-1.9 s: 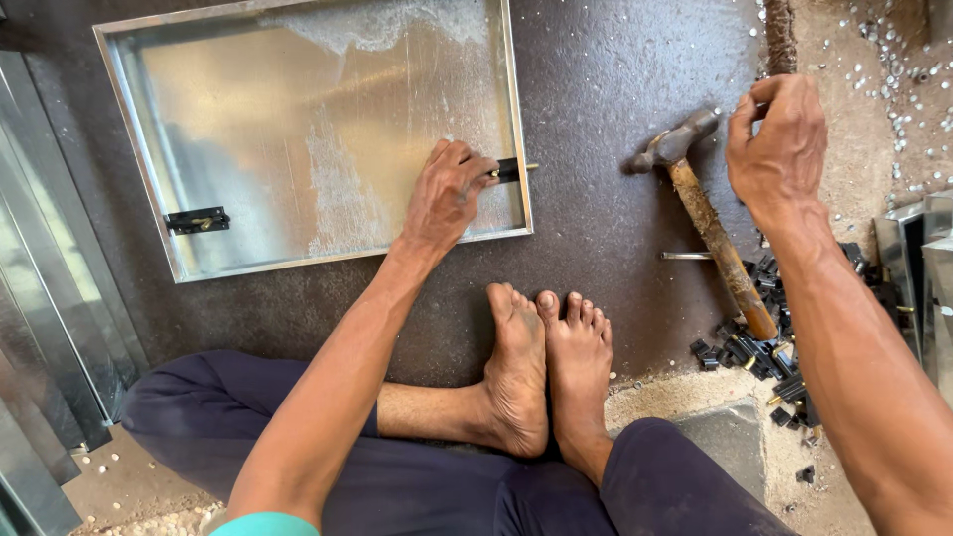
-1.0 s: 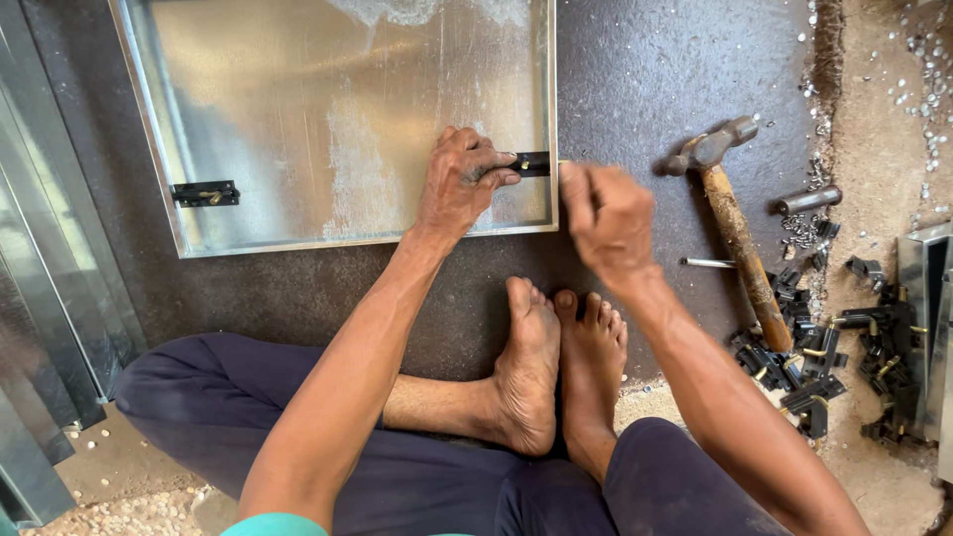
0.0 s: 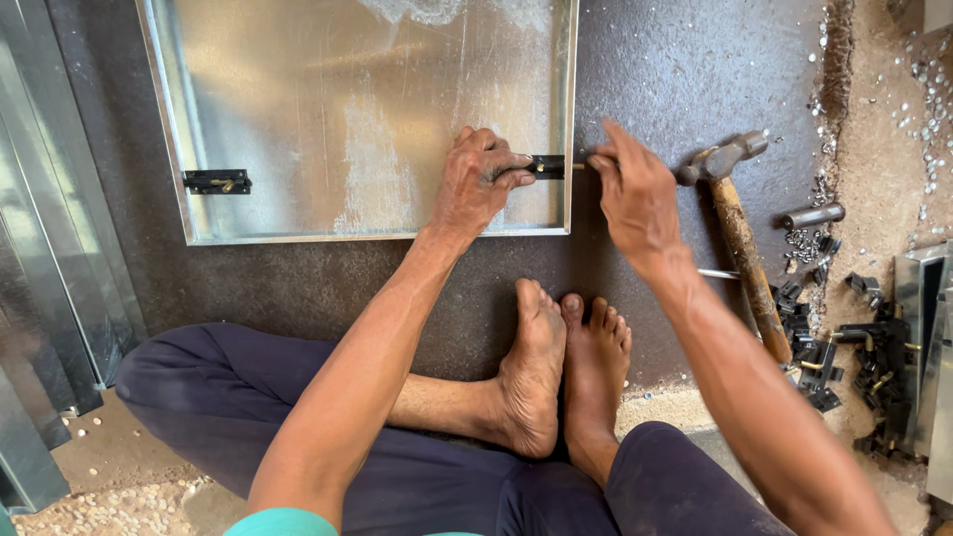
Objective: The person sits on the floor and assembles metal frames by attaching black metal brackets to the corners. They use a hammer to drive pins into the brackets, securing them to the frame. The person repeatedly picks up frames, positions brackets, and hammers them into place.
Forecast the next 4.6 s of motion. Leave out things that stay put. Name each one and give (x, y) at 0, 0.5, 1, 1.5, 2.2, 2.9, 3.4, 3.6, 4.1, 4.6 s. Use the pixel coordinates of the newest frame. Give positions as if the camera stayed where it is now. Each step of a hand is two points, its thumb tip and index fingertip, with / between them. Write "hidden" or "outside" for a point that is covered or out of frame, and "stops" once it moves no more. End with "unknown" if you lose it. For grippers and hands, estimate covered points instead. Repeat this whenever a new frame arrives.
shallow metal tray frame: (365, 101) (391, 96) (392, 110) stops
wooden-handled hammer: (742, 250) (742, 250) (737, 235) (651, 234) (683, 216) (695, 353) outside (664, 233) (727, 305) (719, 399)
thin metal punch: (718, 274) (718, 274) (718, 274) (718, 274) (718, 274) (560, 115) (582, 147) (590, 154) (607, 169) (697, 250)
thick steel cylinder punch: (812, 216) (812, 216) (812, 216) (812, 216) (812, 216) (812, 216) (812, 216) (812, 216) (812, 216) (852, 220)
black latch bracket with brass bolt: (545, 167) (570, 156) (573, 160) (573, 160) (572, 162) stops
left hand: (533, 181)/(531, 161) (558, 172)/(552, 151) (573, 171)/(554, 157) (555, 172)/(550, 155) (555, 171)/(552, 155) (572, 119)/(586, 107) (566, 151)/(592, 126) (569, 144)/(589, 121) (607, 177)/(605, 161) (851, 240)/(840, 234)
right hand: (595, 153)/(597, 125) (586, 170)/(599, 184) (741, 295)/(778, 284) (655, 301)/(648, 320) (677, 292)/(663, 318) (690, 408)/(678, 428) (821, 381)/(771, 360) (677, 287)/(698, 322) (718, 354)/(709, 374) (704, 451)/(703, 456)

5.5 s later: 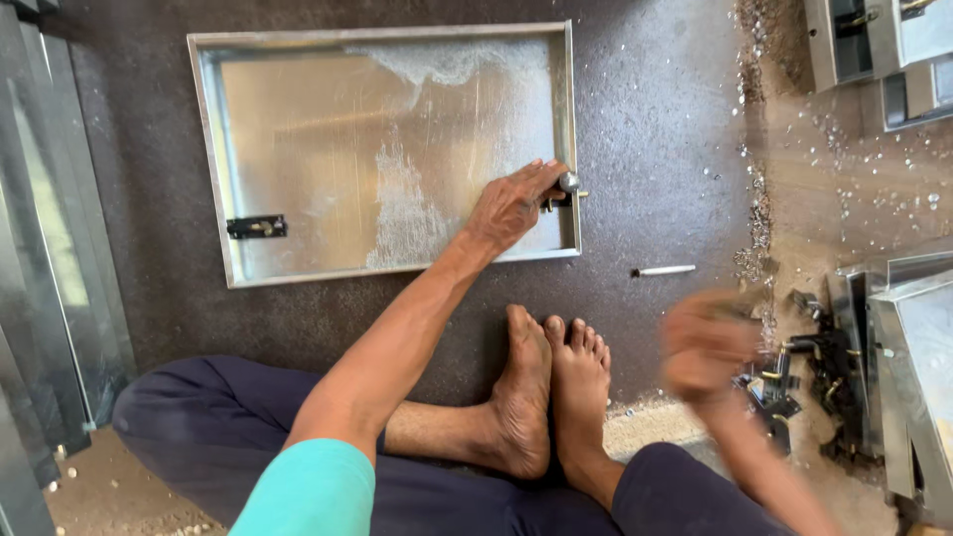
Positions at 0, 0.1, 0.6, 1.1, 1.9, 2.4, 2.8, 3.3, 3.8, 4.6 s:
shallow metal tray frame: (390, 153) (390, 153) (390, 153) (390, 153) (377, 120) (403, 166) (402, 171) (404, 175) (393, 155) (397, 156)
wooden-handled hammer: (737, 305) (618, 260) (660, 253) (736, 295) (736, 295) (693, 292) (605, 255) (612, 245) (604, 234) (589, 250)
thick steel cylinder punch: (567, 183) (553, 189) (552, 162) hidden hidden hidden hidden hidden hidden hidden
black latch bracket with brass bolt: (557, 201) (557, 201) (557, 201) (546, 194) (600, 89) (559, 169) stops
left hand: (539, 189)/(561, 165) (543, 185)/(559, 162) (549, 182)/(559, 161) (548, 207)/(535, 186) (529, 162)/(505, 145) (518, 253)/(503, 240) (519, 250)/(509, 240) (522, 251)/(513, 242) (526, 244)/(513, 231) (532, 157)/(527, 138)
right hand: (666, 312)/(658, 329) (633, 313)/(638, 346) (660, 318)/(660, 319) (746, 248)/(747, 248) (551, 194)/(555, 167) (710, 337)/(730, 330) (634, 310)/(627, 322) (638, 307)/(637, 341) (632, 305)/(628, 335) (614, 302)/(620, 333)

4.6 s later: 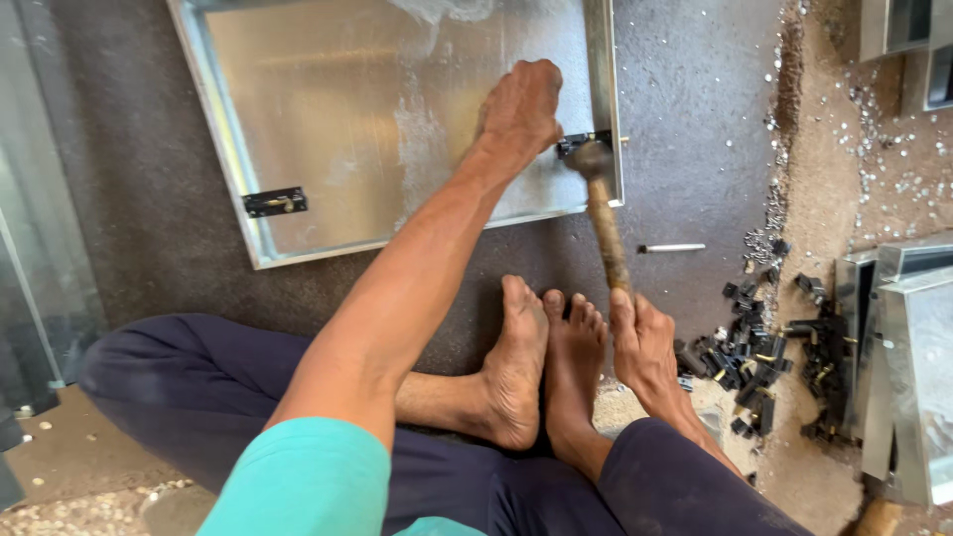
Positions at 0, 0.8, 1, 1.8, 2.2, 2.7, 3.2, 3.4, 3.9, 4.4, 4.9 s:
shallow metal tray frame: (405, 112) (408, 117) (413, 120) (402, 112) (402, 112) (457, 171) outside outside outside outside outside
shallow metal tray frame with white stains: (926, 380) (926, 380) (926, 380) (926, 380) (926, 380) (926, 380) (926, 380) (926, 380) (926, 380) outside outside
wooden-handled hammer: (608, 238) (647, 279) (656, 288) (649, 312) (627, 318) (660, 333) (695, 347) stops
black latch bracket with brass bolt: (581, 143) (581, 143) (581, 143) (581, 143) (581, 143) (651, 204) (884, 163) outside outside outside outside
left hand: (550, 127)/(547, 105) (547, 125)/(547, 112) (553, 132)/(546, 107) (598, 140)/(548, 107) (494, 161)/(482, 152) (230, 170)/(253, 174) (884, 39)/(878, 35) (749, 113)/(735, 87) (454, 127)/(456, 130) outside/(750, 40) (683, 205)/(673, 189)
right hand: (620, 291)/(620, 321) (662, 320)/(649, 336) (662, 350)/(650, 371) (663, 366)/(673, 373) (634, 328)/(649, 312) (565, 299)/(568, 269) (631, 334)/(651, 310) (540, 301)/(560, 276) outside outside (597, 335)/(625, 288)

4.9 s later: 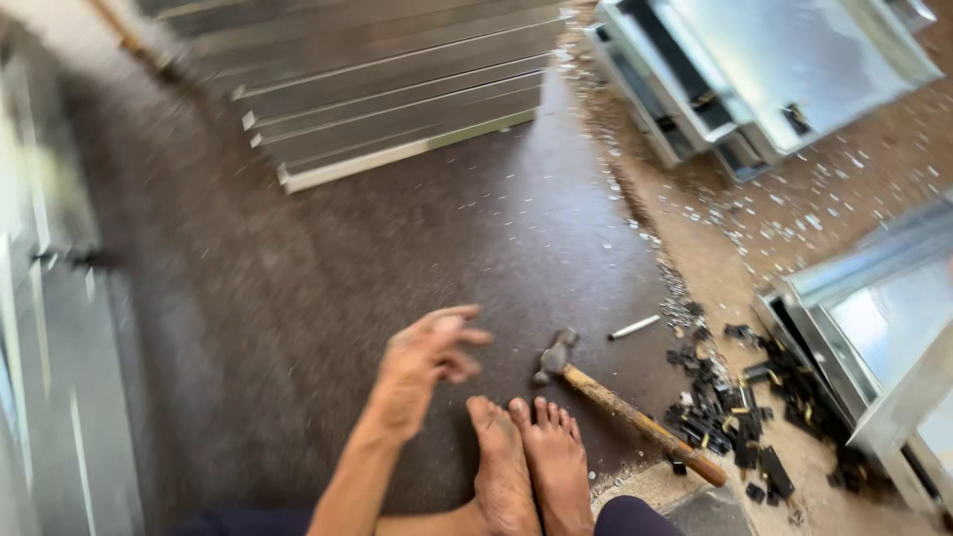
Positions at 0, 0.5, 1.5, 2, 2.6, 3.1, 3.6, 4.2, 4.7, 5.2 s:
shallow metal tray frame with white stains: (911, 395) (326, 323) (335, 292) (319, 318) (331, 343) (318, 333) (287, 348) stops
wooden-handled hammer: (628, 414) (514, 403) (283, 382) (487, 290) (501, 273) (640, 393) (636, 410) stops
black latch bracket with brass bolt: hidden hidden hidden hidden hidden hidden hidden (407, 343) (402, 330) (423, 318)
left hand: (453, 319)/(474, 305) (326, 410)/(323, 399) (182, 348)/(168, 336) (421, 373)/(388, 359) (423, 415)/(381, 423) (417, 405)/(375, 423) (544, 377)/(540, 334) (405, 362)/(389, 338) (394, 346)/(383, 320) (413, 330)/(417, 320)
right hand: (501, 432)/(502, 384) (465, 384)/(429, 372) (301, 391)/(299, 374) (531, 300)/(491, 291) (533, 280)/(501, 264) (678, 427)/(679, 404) (707, 320)/(705, 316) (626, 291)/(632, 284) (630, 294)/(634, 290) (469, 303)/(450, 296)

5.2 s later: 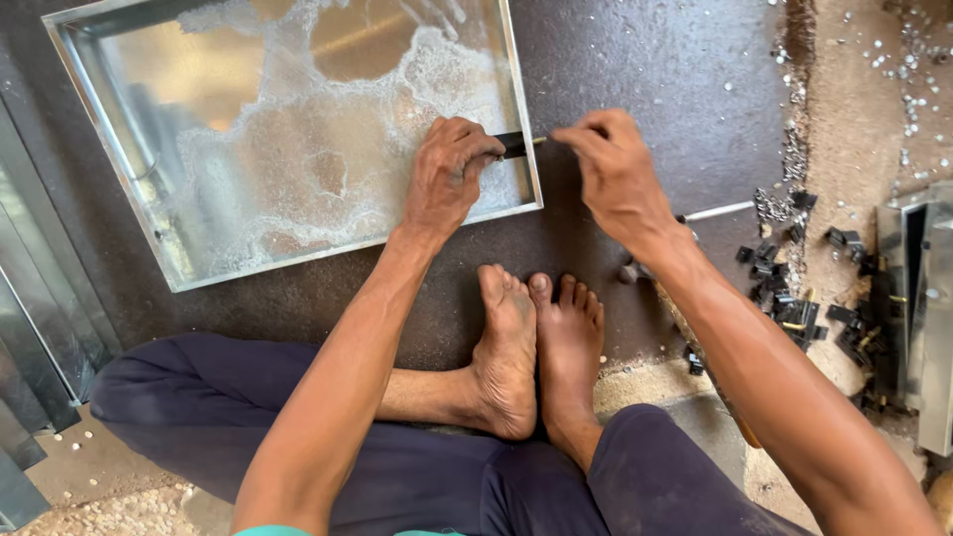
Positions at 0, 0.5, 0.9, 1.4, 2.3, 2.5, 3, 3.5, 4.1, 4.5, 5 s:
shallow metal tray frame with white stains: (298, 127) (298, 127) (298, 127) (298, 127) (328, 146) (312, 150) stops
wooden-handled hammer: (677, 316) (677, 316) (677, 316) (677, 316) (677, 316) (665, 302) (673, 254) (623, 194) (756, 309) (710, 314) (664, 313)
thin metal punch: (715, 211) (715, 211) (715, 211) (715, 211) (715, 211) (715, 211) (715, 211) (715, 211) (712, 197) (710, 187) (533, 108)
black latch bracket with brass bolt: (508, 144) (514, 146) (493, 164) (495, 165) (525, 154) (525, 155) (528, 152) (532, 151) (550, 164) stops
left hand: (490, 157)/(501, 145) (499, 162)/(493, 142) (473, 181)/(469, 161) (478, 180)/(474, 163) (504, 170)/(500, 154) (506, 170)/(499, 155) (513, 170)/(504, 156) (507, 155)/(500, 160) (716, 133)/(731, 121) (701, 169)/(711, 164) (547, 126)/(551, 96)
right hand: (583, 147)/(561, 129) (532, 166)/(549, 159) (548, 162)/(552, 147) (549, 144)/(540, 136) (538, 172)/(554, 175) (620, 295)/(651, 262) (650, 333)/(652, 319) (607, 275)/(616, 297) (719, 382)/(690, 402) (697, 386)/(682, 407) (672, 377)/(665, 396)

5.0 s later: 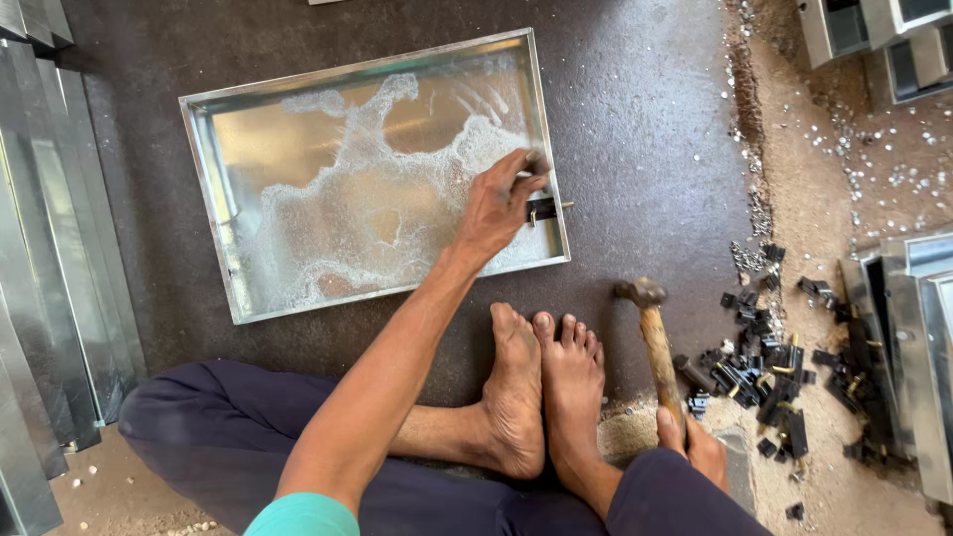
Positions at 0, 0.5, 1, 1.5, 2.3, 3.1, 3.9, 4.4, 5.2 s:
wooden-handled hammer: (658, 357) (888, 314) (747, 292) (833, 322) (647, 330) (900, 375) (698, 364) stops
thin metal punch: (533, 164) (539, 194) (589, 187) (701, 342) stops
thick steel cylinder punch: (691, 371) (691, 371) (691, 371) (719, 366) (541, 198) (547, 195) (698, 398) (698, 398) hidden
left hand: (544, 182)/(547, 157) (536, 206)/(548, 183) (566, 211)/(572, 192) (705, 368)/(704, 349) (535, 209)/(540, 180) (546, 207)/(549, 180) (536, 224)/(520, 207) (540, 285)/(517, 214) (483, 271)/(467, 259)
right hand: (670, 413)/(666, 435) (772, 359)/(736, 342) (748, 366)/(730, 399) (828, 393)/(789, 416) (666, 390)/(659, 422) (791, 357)/(739, 347) (742, 286)/(748, 285) (751, 265)/(751, 261) (590, 310)/(585, 299)

